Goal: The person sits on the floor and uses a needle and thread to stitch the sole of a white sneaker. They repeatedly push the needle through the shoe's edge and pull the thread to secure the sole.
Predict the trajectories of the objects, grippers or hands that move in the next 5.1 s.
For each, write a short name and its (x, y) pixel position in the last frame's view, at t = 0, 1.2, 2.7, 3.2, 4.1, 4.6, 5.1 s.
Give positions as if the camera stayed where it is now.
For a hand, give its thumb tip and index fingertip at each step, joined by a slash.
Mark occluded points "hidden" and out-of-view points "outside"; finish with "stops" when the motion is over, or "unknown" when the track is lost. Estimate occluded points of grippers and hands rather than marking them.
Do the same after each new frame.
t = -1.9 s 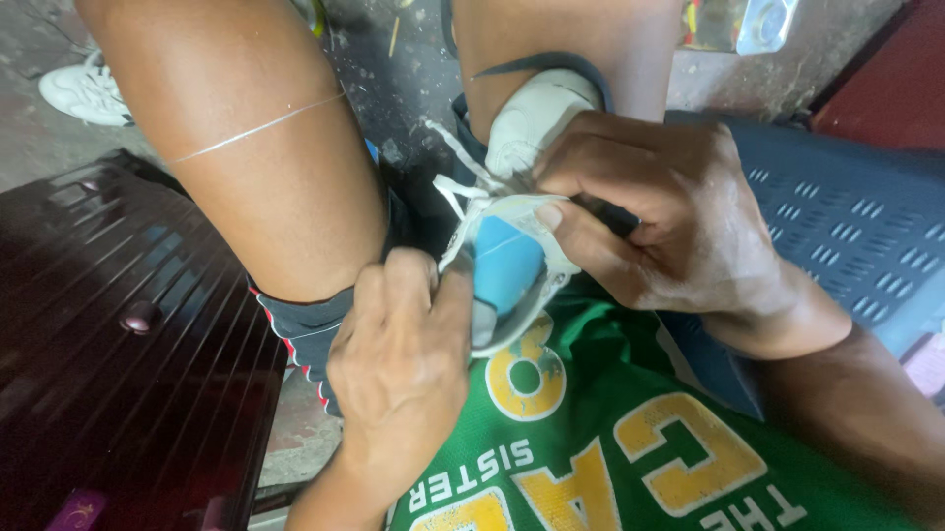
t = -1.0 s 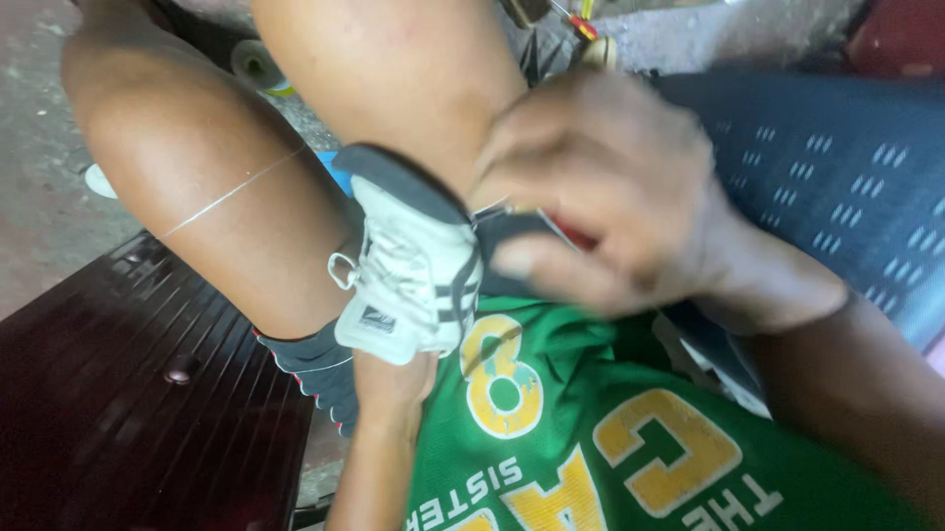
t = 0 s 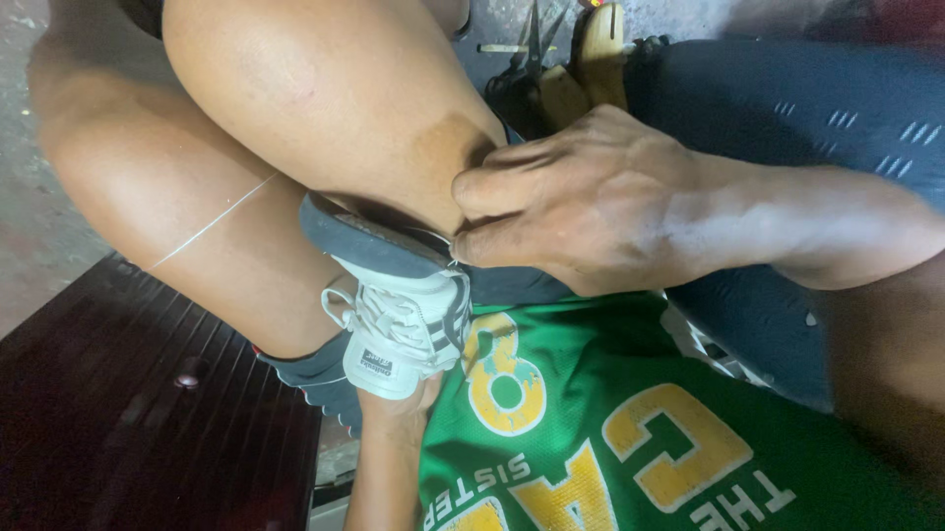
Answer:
white sneaker with dark stripes: (399, 298) (387, 312) (380, 265) (406, 285) (404, 279) (400, 278) (404, 253)
wooden-handled stitching awl needle: (450, 254) hidden (442, 321) (470, 288) (510, 241) (498, 230) (491, 220)
white stitching thread: (219, 218) (472, 202) (231, 214) (482, 154) (469, 217) (453, 211) (447, 194)
left hand: (396, 313)/(401, 283) (370, 396)/(375, 369) (476, 301)/(384, 252) (487, 295)/(366, 250) (425, 368)/(371, 354) (400, 356)/(388, 361) (420, 339)/(405, 337)
right hand: (527, 249)/(474, 246) (514, 176)/(585, 116) (460, 325)/(452, 302) (623, 65)/(613, 24) (485, 307)/(435, 199) (448, 299)/(401, 196) (448, 288)/(400, 184)

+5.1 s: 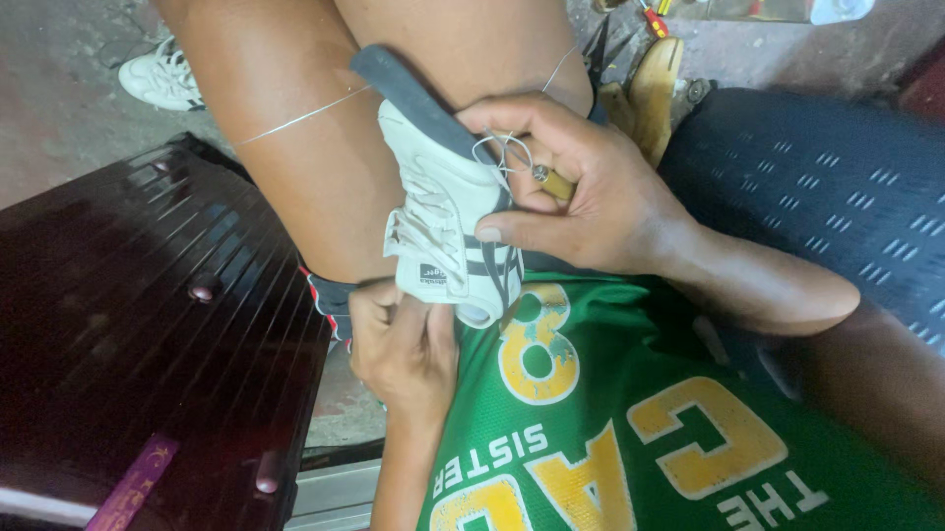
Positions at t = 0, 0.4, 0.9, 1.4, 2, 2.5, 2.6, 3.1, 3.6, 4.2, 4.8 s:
white sneaker with dark stripes: (447, 204) (429, 220) (436, 212) (433, 223) (436, 218) (463, 184) (460, 185) (434, 200) (418, 221) (414, 241) (426, 221)
wooden-handled stitching awl needle: (543, 176) (512, 195) (511, 178) (511, 184) (526, 172) (560, 118) (557, 121) (521, 156) (554, 125) (610, 74) (497, 89)
white stitching thread: (499, 152) (458, 179) (494, 161) (482, 175) (495, 164) (544, 113) (540, 114) (490, 143) (478, 103) (475, 191) (544, 29)
left hand: (442, 299)/(430, 293) (399, 344)/(401, 388) (379, 389)/(367, 384) (445, 290)/(450, 272) (443, 288)/(450, 290) (353, 348)/(349, 337) (393, 347)/(394, 331) (436, 259)/(439, 226) (421, 283)/(408, 256) (427, 300)/(413, 265) (483, 349)/(459, 279)
right hand: (489, 239)/(463, 127) (470, 252)/(438, 153) (470, 244)/(440, 144) (469, 246)/(433, 141) (484, 229)/(451, 128) (521, 167)/(492, 86) (517, 166)/(489, 84) (474, 207)/(444, 104) (488, 250)/(450, 81) (550, 117)/(555, 138) (449, 113)/(478, 148)

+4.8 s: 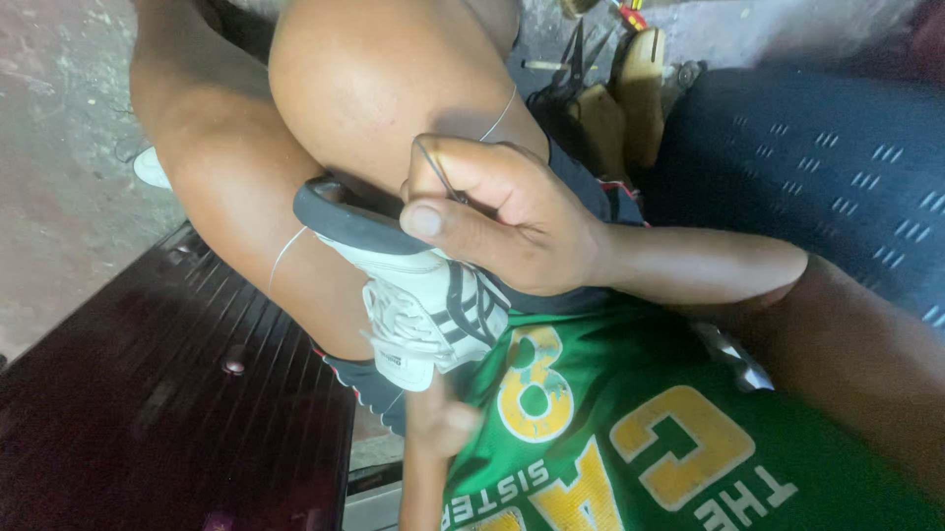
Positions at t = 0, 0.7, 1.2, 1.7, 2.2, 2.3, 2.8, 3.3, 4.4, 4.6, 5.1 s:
white sneaker with dark stripes: (416, 288) (425, 333) (426, 340) (419, 324) (416, 303) (418, 292) (424, 295) (421, 283) (501, 234) (504, 234) (475, 260)
wooden-handled stitching awl needle: (455, 192) (438, 290) (426, 359) (430, 337) (423, 261) (430, 249) (419, 248) hidden (599, 202) (603, 203) (591, 223)
white stitching thread: (499, 115) (289, 247) (289, 247) (289, 247) (289, 247) (289, 247) (289, 247) (289, 247) (350, 367) (293, 237) (287, 237)
left hand: (489, 384)/(460, 321) (404, 423)/(435, 309) (411, 430)/(453, 340) (425, 406)/(441, 322) (503, 364)/(480, 344) (502, 351)/(482, 337) (494, 331)/(483, 324) (490, 325)/(485, 314) (326, 383)/(273, 381) (422, 341)/(382, 333) (426, 367)/(446, 369)
right hand: (410, 226)/(445, 241) (546, 223)/(525, 201) (497, 352)/(444, 345) (510, 343)/(455, 326) (491, 257)/(438, 248) (493, 245)/(438, 243) (469, 253)/(433, 231) (434, 254)/(414, 227) (564, 211)/(567, 203) (563, 214)/(566, 205) (545, 239)/(533, 232)

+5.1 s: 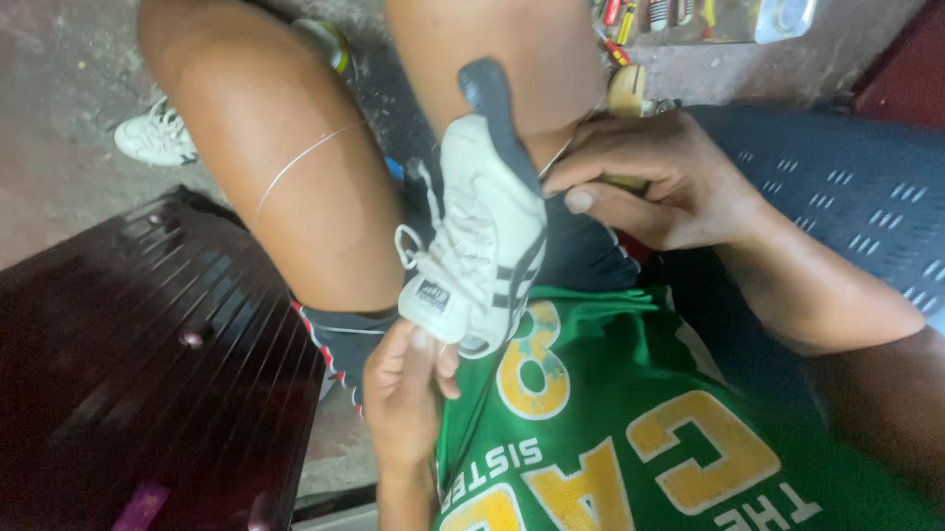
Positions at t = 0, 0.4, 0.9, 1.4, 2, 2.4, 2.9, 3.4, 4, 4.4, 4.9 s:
white sneaker with dark stripes: (484, 229) (476, 248) (482, 254) (478, 263) (435, 280) (443, 276) (496, 241) (496, 241) (496, 241) (447, 179) (502, 218)
wooden-handled stitching awl needle: (617, 181) (528, 219) (543, 219) (544, 230) hidden hidden hidden (586, 201) (626, 199) (515, 292) hidden
white stitching thread: (303, 156) (305, 156) (308, 157) (305, 157) (532, 134) (525, 150) (524, 169) (591, 105) (579, 206) (636, 95) (512, 132)
left hand: (421, 341)/(442, 346) (462, 303)/(474, 308) (469, 309)/(476, 303) (472, 328)/(474, 307) (436, 320)/(432, 309) (432, 321)/(437, 309) (392, 326)/(360, 302) (486, 218)/(481, 197) (468, 260)/(462, 177) (554, 270)/(516, 146) (557, 261)/(486, 118)
right hand: (568, 198)/(556, 189) (559, 217)/(536, 206) (602, 217)/(548, 211) (601, 239)/(550, 229) (543, 233)/(527, 202) (511, 218)/(567, 166) (558, 211)/(625, 162) (580, 274)/(543, 151) (583, 253)/(582, 254) (526, 283)/(537, 266) (576, 161)/(567, 119)

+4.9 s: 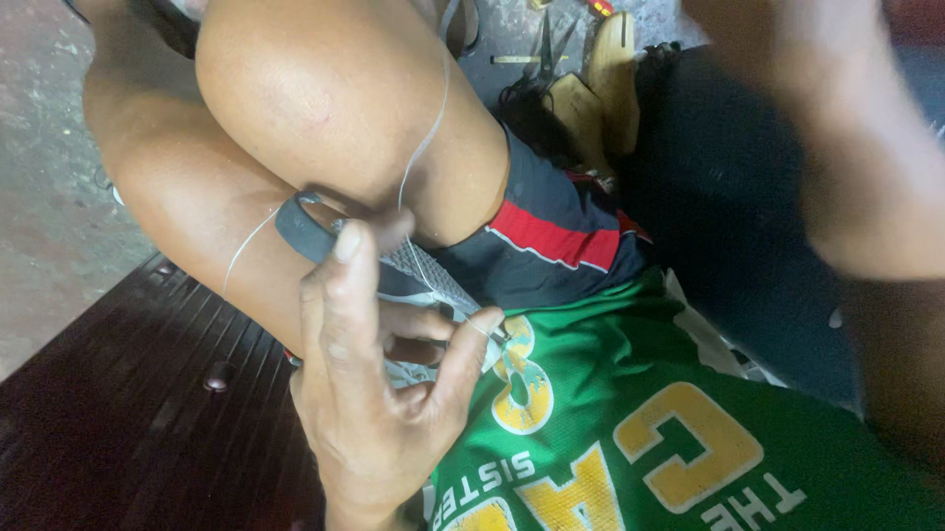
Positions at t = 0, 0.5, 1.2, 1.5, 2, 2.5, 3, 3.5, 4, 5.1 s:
white sneaker with dark stripes: (413, 288) (415, 301) (395, 293) (381, 298) (384, 320) (379, 299) (397, 295) (395, 292) (408, 303) (382, 325)
wooden-handled stitching awl needle: hidden hidden (476, 233) (455, 242) (445, 261) (441, 231) (437, 242) (458, 208) (485, 161) (460, 221)
white stitching thread: (406, 199) (441, 249) (475, 216) (449, 220) (469, 229) (430, 222) (430, 234) (462, 137) (444, 238) (402, 246)
left hand: (488, 309)/(344, 225) (384, 336)/(291, 300) (387, 367)/(383, 369) (352, 407)/(357, 389) (391, 429)/(403, 422) (424, 392)/(402, 383) (422, 331)/(426, 315) (411, 339)/(409, 316) (422, 348)/(414, 323) (391, 386)/(380, 318)
right hand: (514, 180)/(493, 141) (504, 239)/(444, 198) (446, 293)/(399, 193) (421, 304)/(370, 212) (393, 311)/(330, 217) (413, 295)/(356, 205) (420, 310)/(359, 191) (412, 319)/(343, 200) (442, 200)/(473, 205) (430, 183)/(405, 209)

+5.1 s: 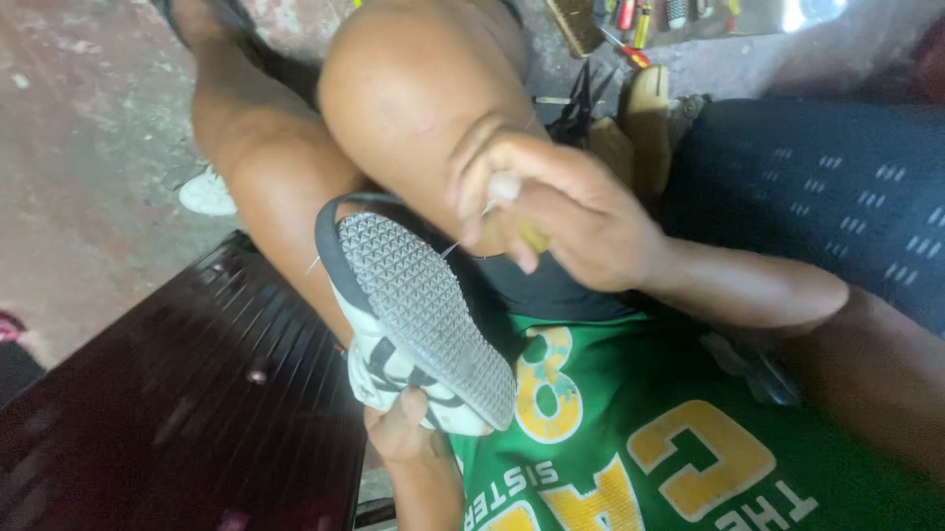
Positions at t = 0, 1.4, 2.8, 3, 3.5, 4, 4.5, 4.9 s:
white sneaker with dark stripes: (413, 324) (436, 298) (478, 283) (487, 265) (486, 269) (482, 288) (481, 288) (479, 299)
wooden-handled stitching awl needle: (520, 226) (459, 261) (538, 244) (592, 208) (611, 214) (602, 229) hidden hidden
white stitching thread: (455, 246) (324, 243) (350, 230) (323, 242) (329, 226) (311, 240) (316, 219) (318, 223)
left hand: (418, 383)/(409, 318) (481, 367)/(472, 335) (354, 399)/(334, 395) (425, 363)/(375, 345) (409, 395)/(421, 389) (489, 339)/(504, 347) (483, 332)/(494, 331) (489, 355)/(501, 353)
right hand: (498, 189)/(470, 210) (513, 266)/(461, 253) (539, 240)/(527, 234) (555, 225)/(553, 219) (569, 235)/(554, 226) (562, 254)/(533, 249) (587, 261)/(546, 254) (600, 283)/(536, 263)

